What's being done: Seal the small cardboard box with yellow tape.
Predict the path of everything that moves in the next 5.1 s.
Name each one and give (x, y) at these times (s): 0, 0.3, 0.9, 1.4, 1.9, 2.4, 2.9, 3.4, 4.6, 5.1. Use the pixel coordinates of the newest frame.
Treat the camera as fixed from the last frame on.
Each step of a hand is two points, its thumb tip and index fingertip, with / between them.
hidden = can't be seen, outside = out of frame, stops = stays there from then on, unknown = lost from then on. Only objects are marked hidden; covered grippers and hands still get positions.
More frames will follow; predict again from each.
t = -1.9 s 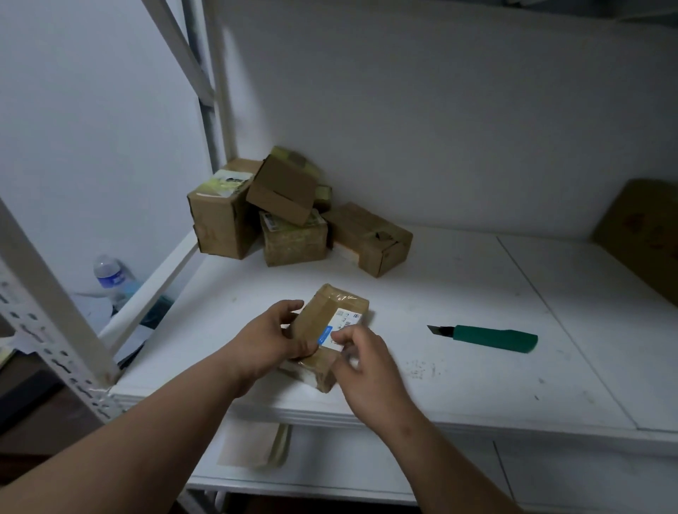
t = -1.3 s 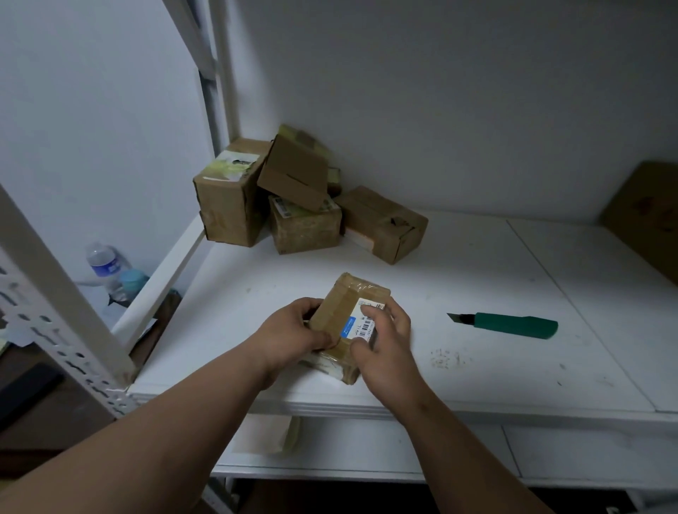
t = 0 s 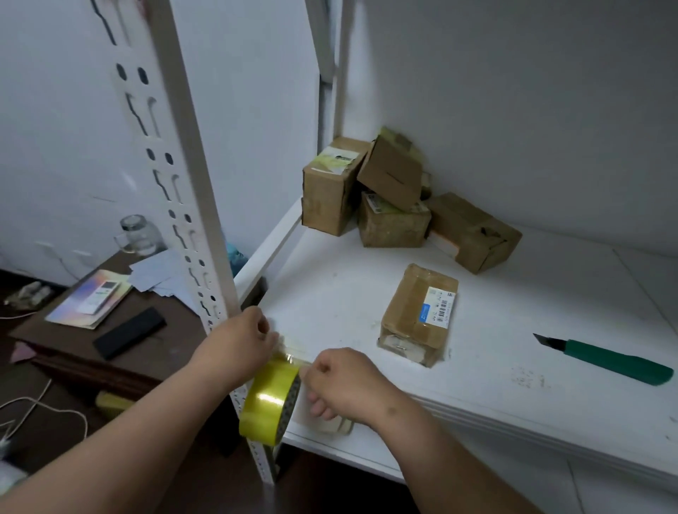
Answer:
roll of yellow tape: (270, 400) (267, 402) (270, 391) (290, 378) (367, 382) (424, 392) (492, 381) (512, 333) (547, 354) (537, 364)
left hand: (278, 327)/(265, 330) (281, 346)/(263, 340) (277, 328)/(273, 337) (290, 334)/(291, 319) (344, 305)/(346, 312) (406, 303)/(414, 313) (433, 308)/(443, 310) (443, 288)/(451, 275) (413, 298)/(420, 302) (396, 308)/(394, 313)
right hand: (301, 365)/(307, 387) (286, 367)/(279, 377) (288, 352)/(271, 363) (300, 331)/(290, 347) (362, 348)/(359, 361) (427, 384)/(403, 363) (498, 361)/(488, 366) (509, 301)/(511, 319) (498, 324)/(518, 327) (479, 308)/(506, 322)

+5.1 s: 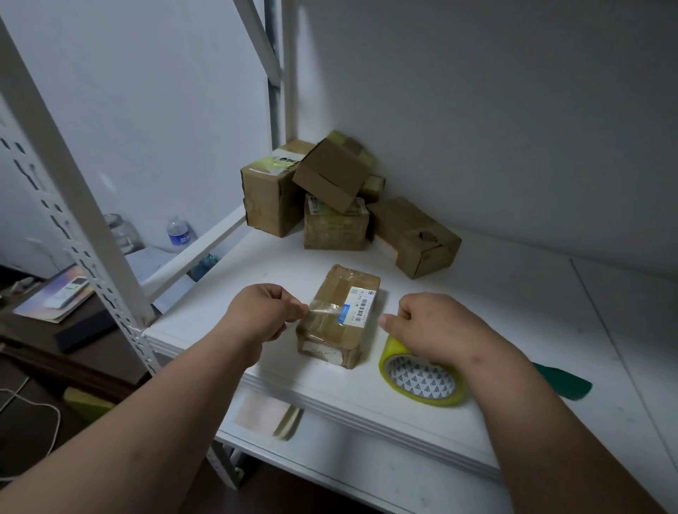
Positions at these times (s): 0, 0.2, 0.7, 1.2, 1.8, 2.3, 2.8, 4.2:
roll of yellow tape: (424, 370) (419, 369) (419, 366) (419, 364) (420, 363) (425, 363) (419, 365) (380, 288)
left hand: (302, 309)/(299, 314) (300, 312)/(295, 316) (308, 313)/(298, 318) (309, 316)/(295, 321) (281, 308)/(288, 304) (339, 364)/(336, 328) (356, 364)/(347, 330) (350, 327)/(352, 311)
right hand: (378, 311)/(404, 326) (371, 316)/(398, 325) (371, 317)/(398, 323) (371, 320)/(394, 322) (374, 321)/(395, 324) (377, 320)/(399, 322) (372, 324)/(390, 317) (387, 254)/(375, 268)

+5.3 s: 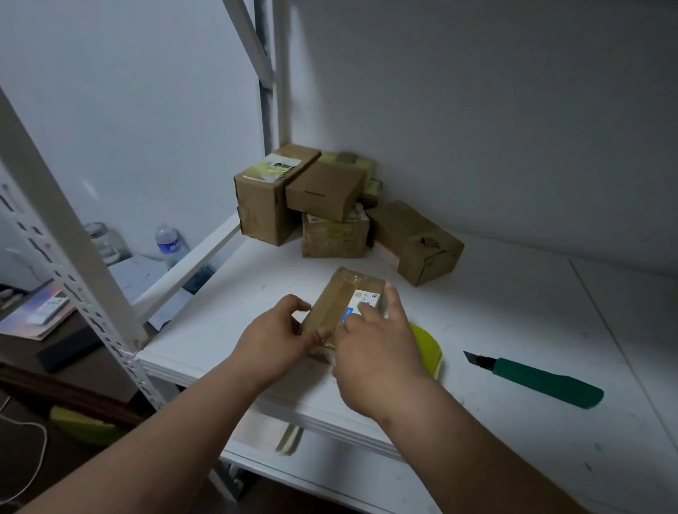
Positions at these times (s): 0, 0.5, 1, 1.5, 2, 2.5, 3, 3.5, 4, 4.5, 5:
small cardboard box with blue and white label: (342, 311) (345, 316) (347, 316) (338, 311) (330, 335) (333, 334) (337, 313) (333, 314) (338, 343) (335, 345) (340, 326)
roll of yellow tape: (424, 353) (424, 353) (424, 353) (400, 341) (344, 303) (334, 297) (396, 309) (392, 331) (337, 308) (329, 309) (410, 343)
left hand: (326, 323)/(317, 300) (327, 341)/(332, 307) (326, 343)/(333, 309) (318, 338)/(321, 314) (325, 371)/(334, 302) (340, 359)/(343, 310) (338, 355)/(337, 293) (342, 309)/(334, 290) (305, 340)/(335, 314) (324, 362)/(330, 319) (319, 359)/(328, 310)
right hand: (336, 349)/(337, 327) (361, 349)/(361, 324) (362, 344)/(357, 339) (386, 334)/(396, 290) (345, 271)/(346, 252) (345, 274)/(338, 279) (398, 267)/(405, 292) (380, 288)/(396, 313) (356, 280)/(347, 298) (341, 269)/(344, 301) (390, 284)/(411, 313)

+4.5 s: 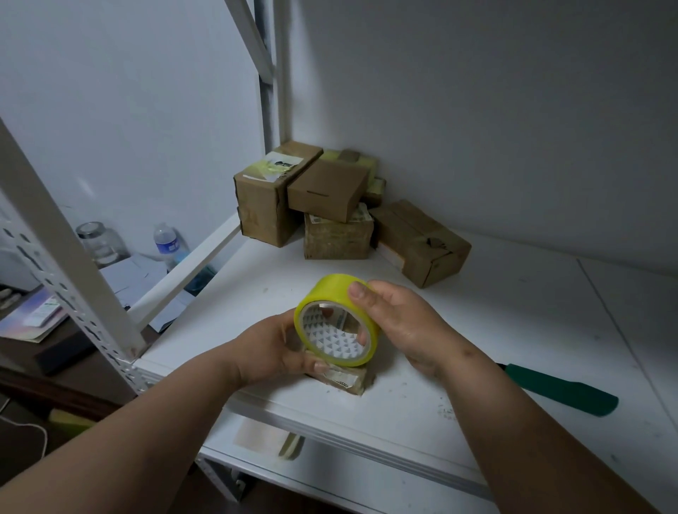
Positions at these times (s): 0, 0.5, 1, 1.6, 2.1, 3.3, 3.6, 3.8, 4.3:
small cardboard box with blue and white label: (341, 352) (345, 331) (358, 334) (362, 333) (363, 329) (356, 343) (337, 327) stops
roll of yellow tape: (337, 320) (421, 353) (422, 363) (424, 366) (422, 369) (391, 321) (360, 291) (344, 280) (330, 279)
left hand: (329, 370)/(335, 325) (323, 366)/(333, 315) (326, 361)/(339, 321) (358, 386)/(355, 348) (374, 390)/(358, 351) (349, 342)/(362, 313) (334, 329)/(347, 298) (330, 333)/(339, 297) (341, 343)/(326, 314)
right hand: (348, 275)/(350, 308) (399, 290)/(419, 319) (397, 302)/(411, 325) (405, 305)/(416, 333) (419, 322)/(421, 337) (423, 298)/(392, 328) (382, 258)/(358, 271) (368, 270)/(352, 278) (352, 260)/(334, 273)

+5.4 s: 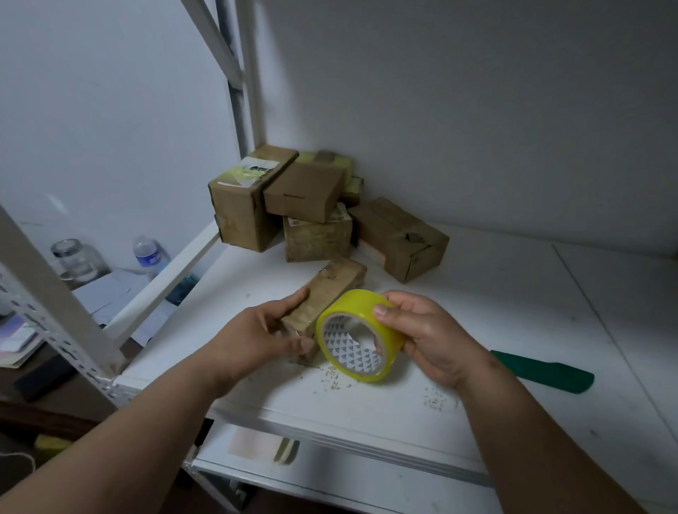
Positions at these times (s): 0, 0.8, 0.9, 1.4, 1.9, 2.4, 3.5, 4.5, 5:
small cardboard box with blue and white label: (321, 304) (320, 305) (319, 305) (304, 306) (306, 315) (304, 315) (314, 342) (325, 317) (316, 342)
roll of yellow tape: (359, 335) (366, 342) (371, 353) (366, 348) (356, 351) (356, 351) (316, 301) (392, 348) (352, 324)
left hand: (318, 352)/(310, 292) (313, 318)/(306, 291) (302, 312)/(300, 291) (270, 310)/(282, 316) (270, 340)/(293, 326) (306, 360)/(304, 311) (327, 359)/(324, 318) (333, 357)/(321, 285) (310, 327)/(310, 310)
right hand: (366, 314)/(362, 312) (369, 307)/(368, 323) (371, 321)/(377, 335) (372, 325)/(364, 322) (351, 319)/(354, 322) (361, 316)/(363, 333) (339, 263)/(316, 276) (387, 288)/(395, 329) (371, 288)/(364, 290)

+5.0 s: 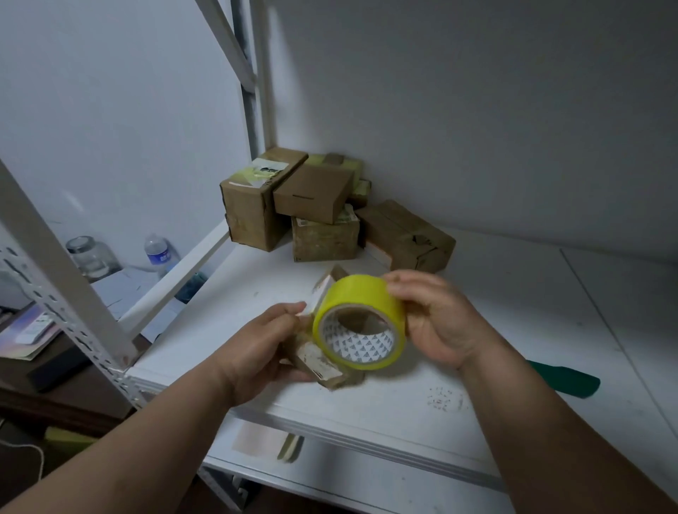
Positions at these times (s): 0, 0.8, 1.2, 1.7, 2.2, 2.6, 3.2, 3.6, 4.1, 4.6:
small cardboard box with blue and white label: (323, 339) (312, 330) (320, 330) (323, 328) (327, 326) (325, 312) (327, 299) (338, 276) (333, 280) (333, 280)
roll of yellow tape: (359, 322) (371, 331) (400, 353) (394, 359) (390, 359) (366, 360) (373, 380) (347, 367) (346, 359) (343, 359)
left hand: (317, 324)/(317, 308) (288, 331)/(304, 315) (284, 334)/(306, 315) (320, 370)/(315, 350) (350, 373)/(329, 340) (319, 356)/(309, 319) (301, 323)/(306, 286) (302, 296)/(314, 265) (300, 292)/(286, 286) (327, 299)/(316, 323)
right hand: (378, 286)/(371, 289) (363, 276)/(369, 313) (392, 305)/(405, 324) (384, 310)/(400, 331) (387, 311)/(395, 329) (376, 333)/(374, 342) (368, 333)/(362, 352) (351, 340)/(350, 351) (348, 316)/(346, 342) (471, 361)/(464, 335)

